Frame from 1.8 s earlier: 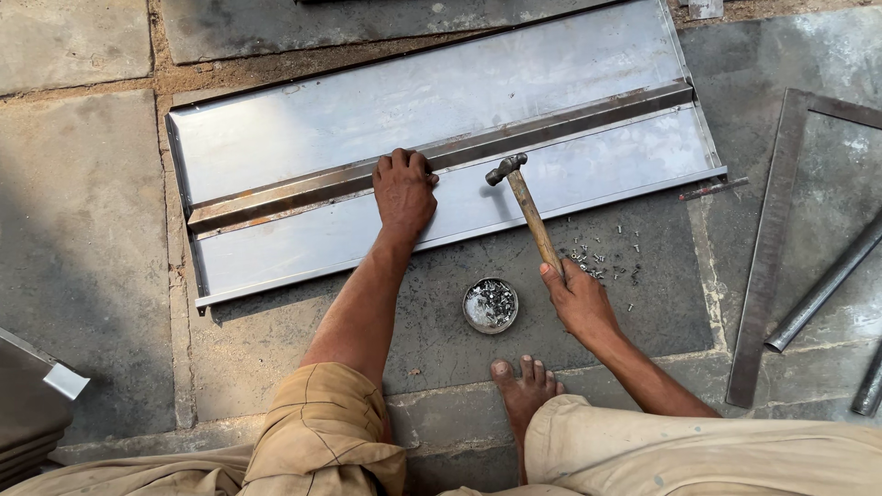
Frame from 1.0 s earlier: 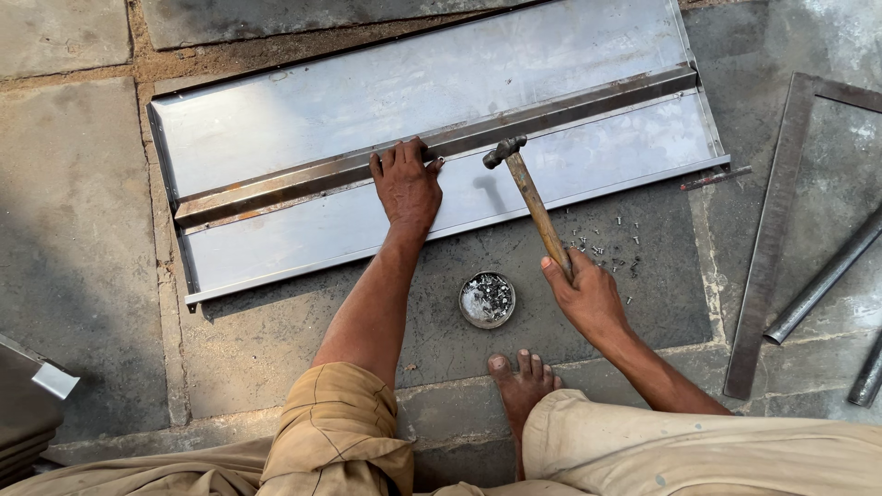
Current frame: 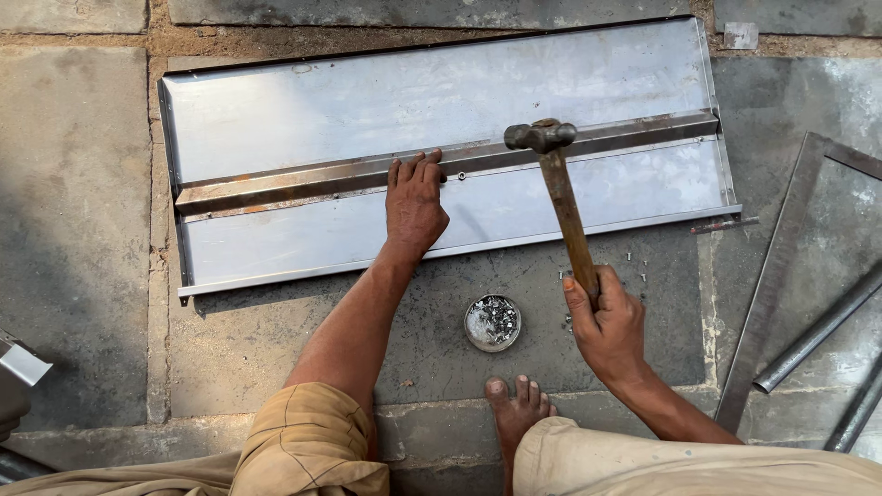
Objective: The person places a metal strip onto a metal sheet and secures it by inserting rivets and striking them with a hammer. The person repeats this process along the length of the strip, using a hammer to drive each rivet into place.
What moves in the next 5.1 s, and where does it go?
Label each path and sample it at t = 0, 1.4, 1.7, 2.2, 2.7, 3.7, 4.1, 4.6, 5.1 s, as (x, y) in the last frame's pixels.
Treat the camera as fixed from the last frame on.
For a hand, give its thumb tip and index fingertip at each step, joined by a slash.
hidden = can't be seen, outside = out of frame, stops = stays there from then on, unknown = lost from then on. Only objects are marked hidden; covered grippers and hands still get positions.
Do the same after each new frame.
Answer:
ball-peen hammer with wooden handle: (564, 200) hidden (519, 223) (542, 182) (862, 266) (712, 320) (735, 308) (729, 313) (729, 313)
metal sheet panel with stiffening strip: (446, 152) (446, 152) (446, 152) (446, 152) (446, 152) (446, 152) (446, 152) (446, 152) (464, 171)
left hand: (425, 192)/(439, 179) (427, 195)/(435, 183) (422, 190)/(433, 183) (420, 187)/(431, 184) (424, 189)/(434, 186) (310, 204)/(299, 206) (296, 220)/(291, 204) (384, 205)/(395, 189) (515, 237)/(500, 236)
right hand: (572, 284)/(580, 294) (878, 302)/(813, 264) (542, 277)/(560, 291) (579, 255)/(587, 257) (790, 264)/(744, 247) (694, 365)/(666, 382) (692, 337)/(702, 334) (631, 293)/(632, 288) (611, 304)/(613, 299)

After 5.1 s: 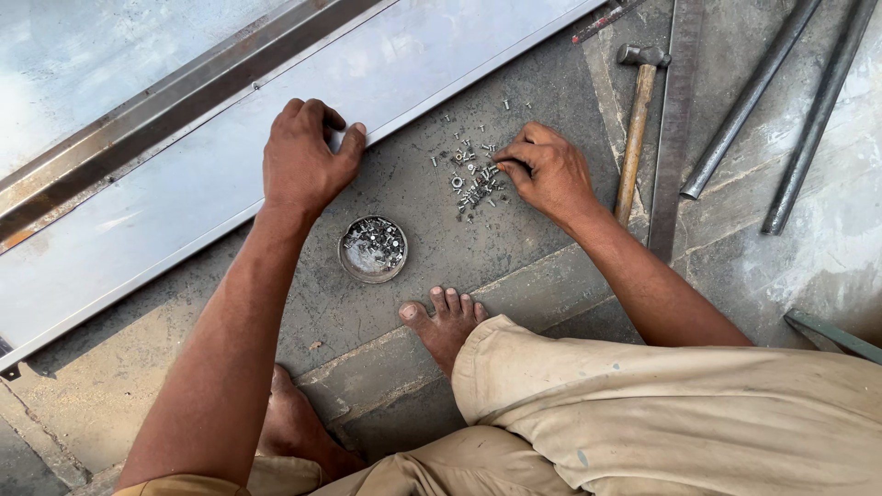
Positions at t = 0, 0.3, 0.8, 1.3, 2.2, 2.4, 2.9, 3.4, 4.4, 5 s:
ball-peen hammer with wooden handle: (637, 130) (637, 130) (637, 130) (637, 130) (637, 130) (637, 130) (637, 130) (637, 130) (643, 141) (445, 56)
metal sheet panel with stiffening strip: (232, 72) (229, 76) (232, 77) (229, 80) (161, 64) (3, 108) (219, 55) (245, 44) (216, 33) (216, 33)
left hand: (348, 134)/(334, 139) (381, 144)/(342, 154) (380, 144)/(341, 152) (380, 145)/(342, 151) (312, 115)/(263, 134) (260, 51)/(219, 65) (332, 143)/(287, 164) (343, 164)/(309, 169) outside outside
right hand: (498, 168)/(498, 161) (526, 166)/(531, 164) (509, 195)/(501, 182) (487, 206)/(487, 196) (433, 97)/(435, 96) (396, 38)/(401, 24) (542, 44)/(504, 49) (549, 54)/(522, 71) (628, 170)/(640, 168) (482, 119)/(478, 55)

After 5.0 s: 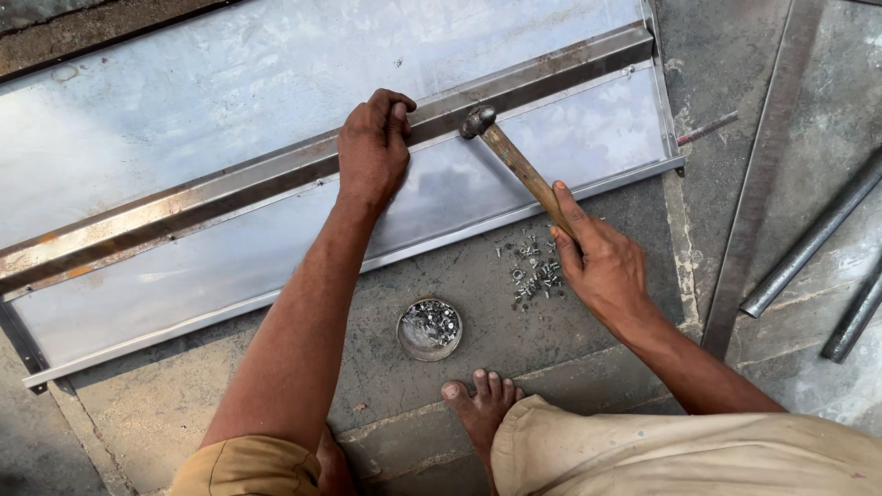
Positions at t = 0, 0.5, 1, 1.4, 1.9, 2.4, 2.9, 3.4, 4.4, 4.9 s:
ball-peen hammer with wooden handle: (524, 172) (536, 161) (561, 158) (522, 160) (601, 160) (655, 133) (655, 127) (555, 166) (534, 162) (576, 159)
metal sheet panel with stiffening strip: (324, 149) (324, 149) (324, 149) (324, 149) (324, 149) (330, 140) (338, 136) (321, 136) stops
left hand: (402, 103)/(409, 112) (402, 100)/(409, 111) (405, 98)/(409, 111) (405, 100)/(409, 111) (401, 106)/(407, 128) (467, 242)/(453, 226) (462, 236)/(453, 223) (426, 119)/(438, 113) (423, 71)/(424, 73) (432, 85)/(433, 72)
right hand: (552, 238)/(559, 186) (554, 233)/(576, 180) (579, 232)/(597, 182) (547, 236)/(561, 185) (570, 227)/(589, 234) (597, 197)/(614, 207) (596, 193)/(612, 201) (568, 226)/(584, 221) (551, 225)/(571, 230) (577, 235)/(588, 252)

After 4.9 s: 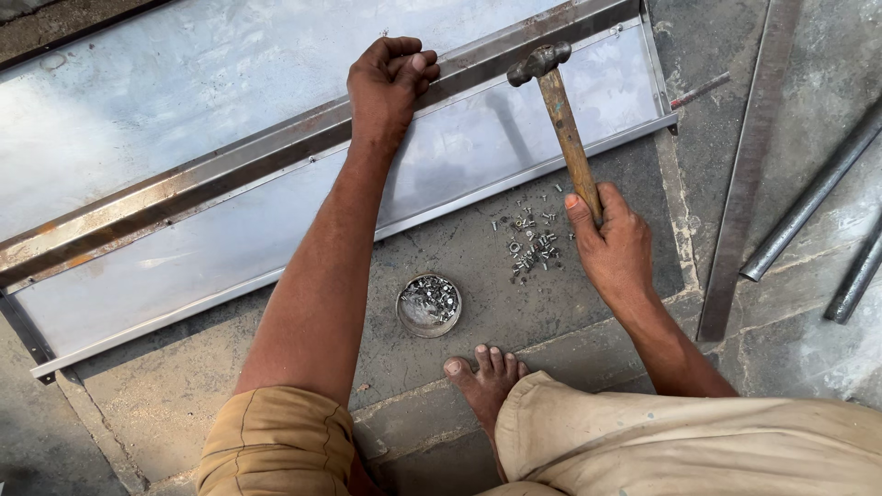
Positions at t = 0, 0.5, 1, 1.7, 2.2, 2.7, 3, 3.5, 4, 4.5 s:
ball-peen hammer with wooden handle: (565, 127) (506, 129) (568, 135) (577, 161) (767, 73) (520, 167) (576, 108) (599, 151) (586, 146) outside
left hand: (419, 60)/(419, 47) (424, 53)/(423, 52) (462, 104)/(461, 91) (457, 111)/(459, 91) (380, 141)/(396, 94) (380, 141)/(398, 92) (396, 143)/(407, 106) (459, 100)/(464, 80) (456, 104)/(443, 85) (396, 126)/(410, 73)
right hand: (570, 204)/(581, 222) (531, 197)/(551, 201) (573, 199)/(586, 217) (577, 228)/(587, 245) (702, 236)/(699, 200) (539, 213)/(560, 219) (579, 225)/(584, 241) (583, 246)/(582, 263) (577, 245)/(577, 262) (707, 233)/(694, 212)

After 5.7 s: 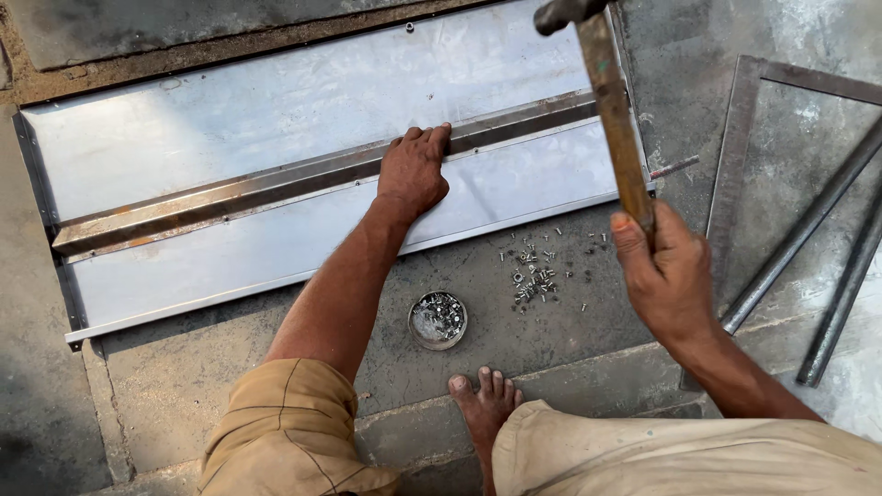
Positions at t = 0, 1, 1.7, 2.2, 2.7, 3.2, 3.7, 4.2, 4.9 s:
ball-peen hammer with wooden handle: (613, 110) (526, 203) (681, 256) stops
metal sheet panel with stiffening strip: (345, 157) (345, 157) (345, 157) (345, 157) (345, 157) (345, 157) (345, 157) (345, 157) (370, 154)
left hand: (425, 169)/(444, 127) (425, 165)/(442, 125) (419, 274)/(425, 263) (408, 236)/(421, 224) (400, 197)/(412, 191) (400, 198)/(410, 185) (411, 189)/(418, 179) (393, 199)/(391, 195) (408, 235)/(379, 245)
right hand: (623, 226)/(626, 250) (549, 247)/(555, 261) (559, 316)/(560, 297) (422, 321)/(421, 307) unknown

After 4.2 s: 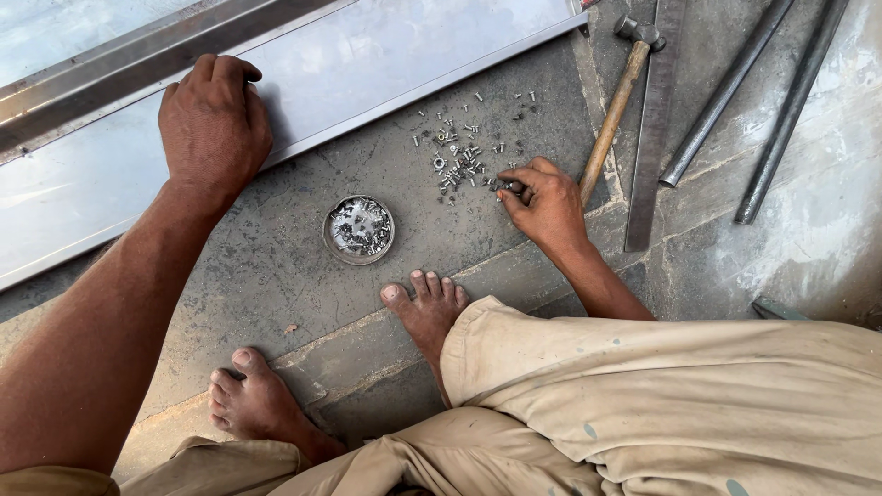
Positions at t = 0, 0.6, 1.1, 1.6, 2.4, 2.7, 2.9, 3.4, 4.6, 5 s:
ball-peen hammer with wooden handle: (616, 106) (616, 106) (616, 106) (616, 106) (616, 106) (616, 106) (616, 106) (618, 93) outside (213, 3)
metal sheet panel with stiffening strip: (227, 34) (192, 33) outside outside (212, 20) (228, 9) (227, 11) (193, 16) stops
left hand: (248, 93)/(245, 88) (278, 140)/(249, 160) outside outside/(84, 4) (299, 168)/(263, 161) (296, 169)/(259, 158) (297, 167)/(262, 155) (217, 79)/(191, 88) (136, 39)/(77, 49) (139, 39)/(78, 52)
right hand: (502, 197)/(502, 179) (490, 192)/(496, 181) (310, 100)/(306, 86) (228, 60)/(231, 34) outside outside outside (575, 152)/(618, 152) (296, 51)/outside (298, 72)/outside

